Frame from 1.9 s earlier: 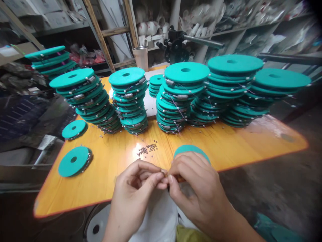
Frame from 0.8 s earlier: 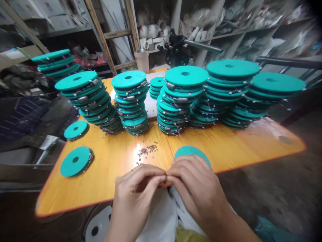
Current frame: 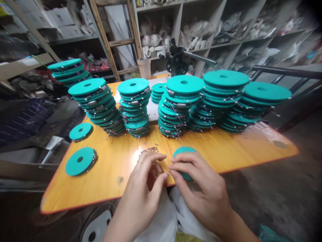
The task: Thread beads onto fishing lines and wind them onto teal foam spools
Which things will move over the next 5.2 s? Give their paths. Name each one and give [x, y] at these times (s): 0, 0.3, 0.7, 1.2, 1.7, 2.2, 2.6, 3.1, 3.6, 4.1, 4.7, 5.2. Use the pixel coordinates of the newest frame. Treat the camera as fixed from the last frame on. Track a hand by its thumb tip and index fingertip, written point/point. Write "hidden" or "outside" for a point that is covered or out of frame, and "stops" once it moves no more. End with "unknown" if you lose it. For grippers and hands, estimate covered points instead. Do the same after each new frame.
teal foam spool: [185, 160] [185, 160] [185, 160] [185, 160] [185, 160] [185, 160] [185, 160] [185, 160] [185, 160] [189, 167] [183, 163] [186, 156]
left hand: [165, 171]/[169, 164] [173, 169]/[178, 171] [172, 171]/[176, 174] [177, 172]/[180, 175] [174, 174]/[176, 175] [173, 173]/[176, 175] [174, 173]/[177, 177] [174, 173]/[175, 176] [170, 173]/[175, 179] [164, 178]/[172, 185] [171, 177]/[182, 179] [168, 153]/[173, 157]
right hand: [176, 169]/[171, 171] [184, 168]/[179, 171] [185, 171]/[185, 178] [186, 165]/[182, 171] [186, 174]/[186, 179] [184, 174]/[185, 180] [184, 170]/[184, 178] [186, 172]/[181, 178] [184, 171]/[180, 176] [186, 182]/[182, 165] [188, 179]/[183, 145] [184, 162]/[175, 146]

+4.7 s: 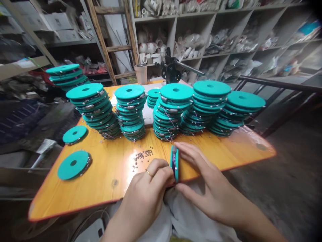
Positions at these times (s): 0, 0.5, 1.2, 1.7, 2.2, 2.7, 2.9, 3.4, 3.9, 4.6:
teal foam spool: [175, 163] [177, 157] [198, 162] [201, 163] [199, 163] [198, 162] [198, 162] [199, 161] [199, 161] [195, 162]
left hand: [164, 177]/[174, 179] [161, 155]/[166, 158] [182, 157]/[192, 157] [183, 162]/[194, 160] [183, 161]/[192, 161] [183, 158]/[192, 160] [184, 156]/[192, 159] [186, 158]/[194, 160] [187, 157]/[194, 159] [185, 167]/[196, 168]
right hand: [179, 180]/[175, 147] [176, 163]/[168, 148] [204, 161]/[192, 153] [216, 163]/[204, 163] [211, 163]/[200, 161] [213, 167]/[200, 159] [211, 167]/[200, 158] [213, 163]/[200, 157] [216, 168]/[201, 159] [207, 180]/[195, 162]

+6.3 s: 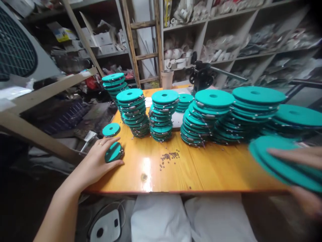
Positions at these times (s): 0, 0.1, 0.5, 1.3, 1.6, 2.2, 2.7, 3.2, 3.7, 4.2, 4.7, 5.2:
teal foam spool: hidden [248, 177] [216, 172] [218, 168] [211, 167] stops
left hand: [122, 159]/[119, 138] [124, 161]/[119, 137] [196, 188]/[193, 185] [196, 182]/[197, 195] [179, 181]/[183, 183] [188, 184]/[192, 192] [191, 175]/[193, 176] [193, 176]/[190, 174] [193, 179]/[196, 178] [194, 179]/[196, 180] [192, 176]/[187, 178] [193, 179]/[188, 183]

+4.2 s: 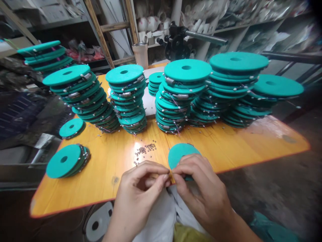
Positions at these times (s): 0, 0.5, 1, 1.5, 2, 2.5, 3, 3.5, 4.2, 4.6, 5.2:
left hand: [167, 174]/[169, 175] [165, 172]/[160, 174] [166, 174]/[161, 180] [161, 179]/[161, 189] [160, 177]/[158, 186] [162, 184]/[170, 181] [160, 183]/[162, 194] [167, 182]/[170, 180] [173, 177]/[179, 176] stops
right hand: [177, 175]/[176, 179] [177, 174]/[176, 179] [176, 175]/[171, 174] [174, 179]/[173, 183] [177, 178]/[173, 182] [180, 176]/[173, 178] [178, 178]/[174, 182] [177, 179]/[172, 179] [188, 172]/[185, 177] [187, 172]/[186, 179] [186, 173]/[185, 179]

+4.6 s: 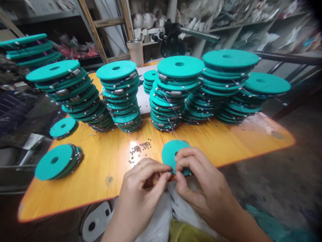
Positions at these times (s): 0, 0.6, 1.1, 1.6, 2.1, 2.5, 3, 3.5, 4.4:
teal foam spool: [177, 156] [177, 156] [177, 156] [177, 156] [177, 156] [180, 158] [173, 165] [175, 161] [173, 160]
left hand: [167, 175]/[172, 174] [166, 173]/[171, 174] [167, 174]/[172, 176] [165, 173]/[167, 180] [154, 180]/[161, 187] [159, 187]/[167, 193] [157, 175]/[168, 180] [162, 159]/[171, 164] [164, 158]/[171, 161]
right hand: [181, 169]/[179, 175] [180, 170]/[179, 176] [180, 171]/[176, 176] [178, 173]/[167, 172] [179, 175]/[171, 179] [183, 173]/[189, 142] [172, 193]/[173, 150] [178, 176]/[169, 147] [189, 174]/[174, 157]

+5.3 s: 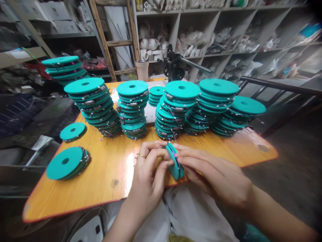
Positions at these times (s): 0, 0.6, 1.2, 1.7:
left hand: [165, 160]/[170, 162] [166, 160]/[171, 164] [166, 168]/[175, 170] [169, 167]/[174, 171]
right hand: [187, 171]/[175, 161] [194, 174]/[174, 162] [186, 176]/[177, 160] [187, 177]/[176, 161]

